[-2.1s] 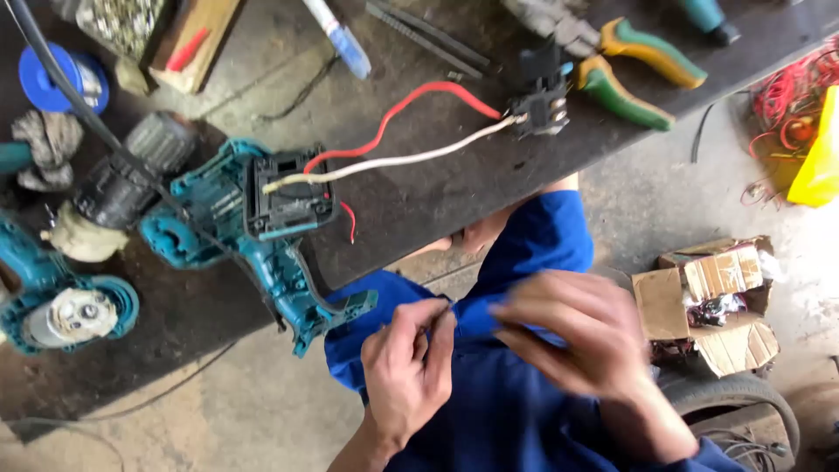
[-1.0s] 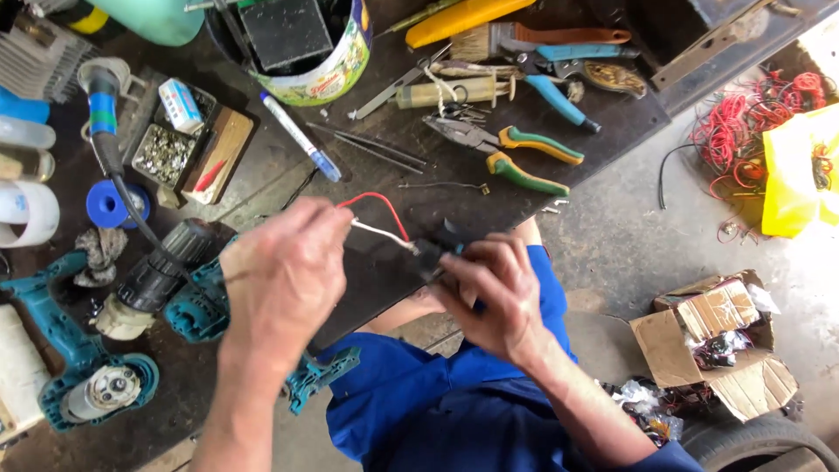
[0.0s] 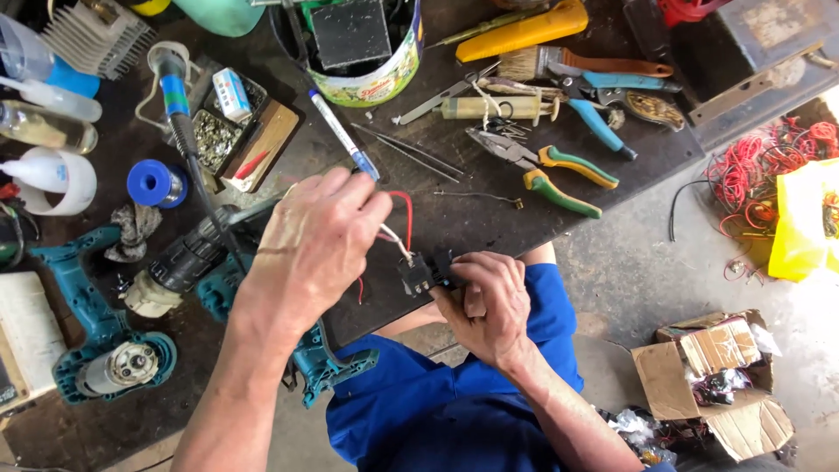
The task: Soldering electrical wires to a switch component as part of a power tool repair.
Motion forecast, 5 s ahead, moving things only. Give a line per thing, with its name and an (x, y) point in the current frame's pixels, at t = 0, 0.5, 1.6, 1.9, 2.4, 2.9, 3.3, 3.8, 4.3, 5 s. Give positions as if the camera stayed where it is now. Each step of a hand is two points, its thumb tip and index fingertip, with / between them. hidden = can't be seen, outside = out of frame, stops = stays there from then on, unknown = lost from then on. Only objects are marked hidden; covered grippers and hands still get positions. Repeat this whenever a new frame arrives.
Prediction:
black trigger switch with red and white leads: (425, 273) (440, 272) (445, 274) (445, 274) (445, 274) (445, 274) (446, 276) (413, 261) (430, 293) (440, 280)
black battery connector base: (262, 223) (271, 240) stops
thin pink wire with brass terminal: hidden hidden (443, 344) (443, 340) (437, 338) (517, 305) (517, 307) (505, 310) stops
left hand: (372, 215)/(372, 229) (358, 314)/(367, 264) (453, 349)/(441, 347) (451, 348)/(444, 342) (450, 347)/(445, 341) (446, 295)/(437, 266) (433, 296)/(421, 270) (407, 276)/(407, 254) (436, 314)/(429, 283) (431, 299)/(430, 272)
right hand: (434, 289)/(453, 264) (435, 292)/(476, 266) (473, 367)/(484, 331) (471, 362)/(480, 336) (456, 365)/(466, 356) (523, 322)/(524, 320) (524, 325)/(522, 326) (513, 332)/(513, 329) stops

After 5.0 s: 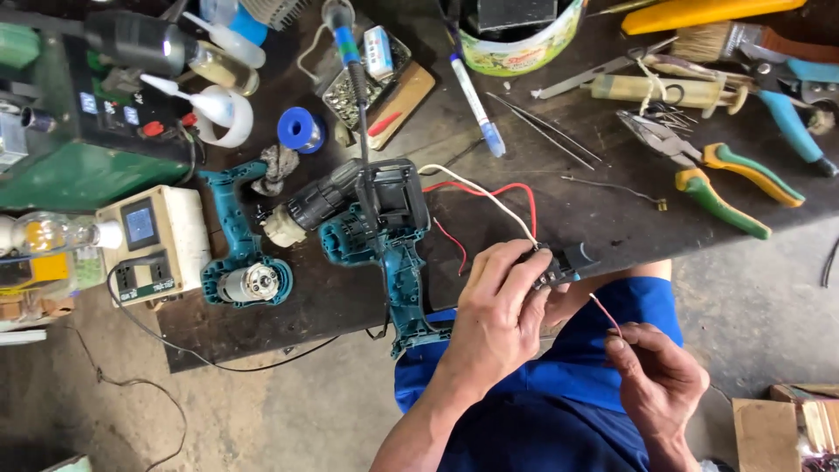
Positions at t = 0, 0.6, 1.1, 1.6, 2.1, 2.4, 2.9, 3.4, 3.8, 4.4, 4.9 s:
black trigger switch with red and white leads: (556, 266) (565, 260) (562, 259) (553, 253) (553, 253) (553, 253) (553, 253) (538, 254) stops
black battery connector base: (392, 198) (392, 198) (392, 198) (392, 198) (392, 198) (392, 198) (392, 198) (392, 198) (392, 198) (409, 146) (457, 98)
thin pink wire with brass terminal: (607, 315) (594, 314) (570, 308) (548, 306) (541, 331) (534, 339) (531, 353) (466, 327) (424, 244) (411, 151) (443, 216)
left hand: (544, 283)/(548, 255) (561, 307)/(551, 287) (545, 283)/(555, 257) (528, 284)/(535, 254) (529, 301)/(546, 297) (544, 340)/(539, 331) (527, 336)/(528, 325) (463, 345)/(481, 340) (406, 278)/(428, 261) (453, 185)/(434, 180) (458, 254)/(459, 239)
right hand: (611, 342)/(615, 338) (598, 342)/(604, 342) (568, 328)/(577, 328) (551, 324)/(558, 330) (534, 337)/(550, 339) (537, 351)/(550, 351) (605, 278)/(627, 245) (520, 257)/(554, 246) (516, 257)/(549, 249) (518, 265)/(550, 247) (513, 273)/(557, 248)

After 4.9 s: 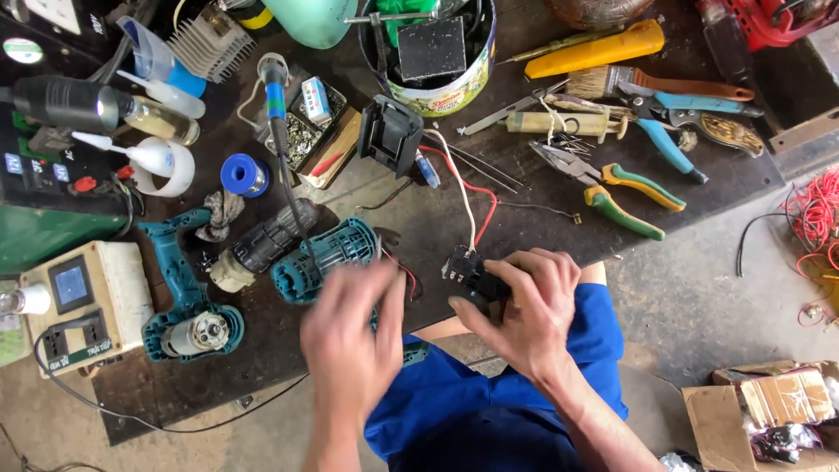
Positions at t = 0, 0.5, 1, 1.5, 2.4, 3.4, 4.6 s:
thin pink wire with brass terminal: (380, 249) (334, 315) (338, 326) (345, 364) hidden (423, 410) (336, 405)
blue and green soldering iron: (275, 101) (275, 101) (275, 101) (275, 101) (275, 101) (275, 101) (337, 134)
empty teal drill housing half: (328, 262) (340, 278) (339, 277) (338, 277) hidden (348, 279) (348, 279)
short red wire scrap: (409, 277) (395, 260) (373, 209) (374, 211) hidden hidden hidden
short black wire scrap: (387, 198) (387, 198) hidden hidden (617, 333) (707, 245) (766, 291)
left hand: (398, 283)/(398, 269) (376, 326)/(350, 322) (381, 337)/(356, 332) (387, 376)/(370, 368) unknown
right hand: (454, 295)/(489, 267) (398, 264)/(416, 275) (396, 198)/(388, 191) (398, 194)/(405, 204) (657, 325)/(654, 325) (673, 276)/(669, 272) (287, 142)/(284, 138)

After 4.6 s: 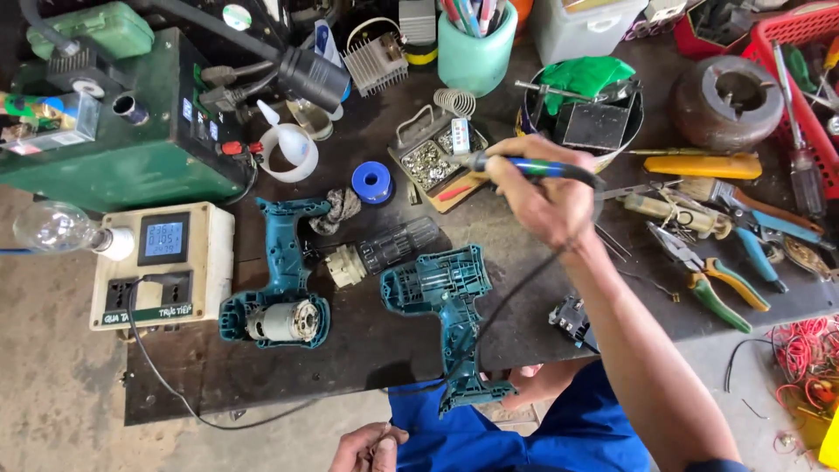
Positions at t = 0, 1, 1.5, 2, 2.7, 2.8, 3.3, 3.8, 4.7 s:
black trigger switch with red and white leads: (574, 321) (574, 321) (574, 321) (574, 321) (574, 321) (574, 321) (574, 321) (577, 323) (592, 316)
thin pink wire with brass terminal: (385, 430) (401, 423) (407, 416) hidden hidden hidden hidden hidden hidden
blue and green soldering iron: (522, 167) (488, 171) (486, 175) (487, 180) (697, 372) (690, 372) (661, 378) (617, 369) (643, 362)
left hand: (387, 437)/(387, 427) (406, 434)/(402, 420) (411, 428)/(409, 413) (399, 430)/(398, 420) (432, 428)/(432, 424) (433, 428)/(430, 424) (423, 410)/(420, 408) (429, 421)/(424, 419) (448, 458)/(448, 457)
right hand: (490, 161)/(484, 157) (459, 170)/(454, 167) (459, 174)/(454, 170) (469, 179)/(468, 169) (729, 370)/(716, 343) (718, 371)/(705, 345) (695, 370)/(681, 347) (598, 370)/(633, 355) (639, 346)/(663, 352)

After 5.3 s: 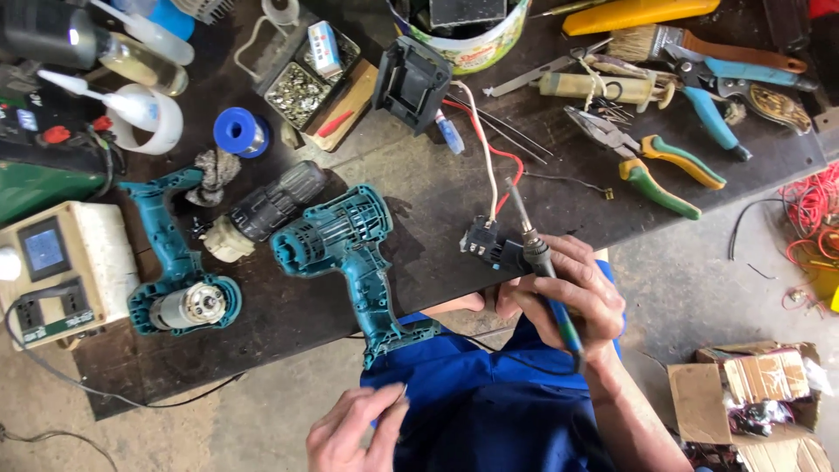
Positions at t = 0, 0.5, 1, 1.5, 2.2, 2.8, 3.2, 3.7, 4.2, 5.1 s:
thin pink wire with brass terminal: (401, 392) (484, 256) (464, 285) (450, 284) (454, 330) (452, 295) (435, 280) (452, 291) (450, 295) (469, 296)
blue and green soldering iron: (551, 291) (639, 300) (632, 294) (627, 299) (626, 299) (624, 301) stops
left hand: (403, 399)/(403, 389) (469, 264)/(478, 258) (445, 270)/(455, 245) (420, 301)/(444, 305) (474, 264)/(481, 255) (470, 260)/(476, 247) (468, 257)/(473, 246) (473, 263)/(476, 256) (477, 257)/(483, 247) (486, 259)/(488, 251)
right hand: (516, 294)/(534, 285) (601, 289)/(611, 288) (577, 286)/(593, 279) (573, 289)/(588, 281) (572, 291)/(587, 282) (568, 293)/(584, 283) (567, 293)/(584, 284) (569, 290)/(587, 284) (573, 287)/(589, 282) (565, 287)/(586, 281)

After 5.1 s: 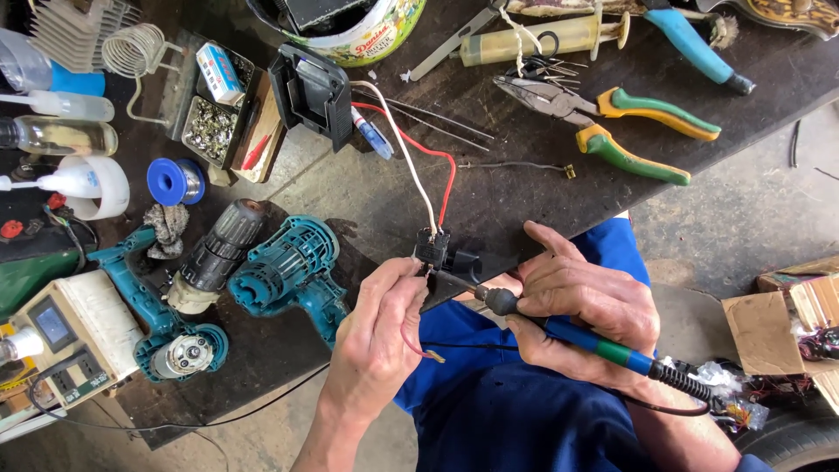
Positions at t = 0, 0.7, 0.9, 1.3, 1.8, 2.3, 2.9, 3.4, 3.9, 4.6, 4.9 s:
thin pink wire with brass terminal: (406, 336) (400, 332) (400, 329) (403, 336) (422, 347) (425, 348) (419, 348) stops
blue and green soldering iron: (566, 332) (565, 331) (567, 331) (568, 330) (567, 327) (564, 323) (562, 322) (562, 321) (562, 320) (566, 321) (580, 315)
right hand: (505, 316)/(525, 310) (502, 317)/(524, 308) (503, 311)/(526, 307) (507, 315)/(527, 307) (507, 314)/(527, 304) (508, 318)/(522, 302) (506, 315)/(519, 302) (506, 315)/(519, 304) (506, 317)/(520, 299) (508, 319)/(521, 298) (523, 312)/(541, 296)

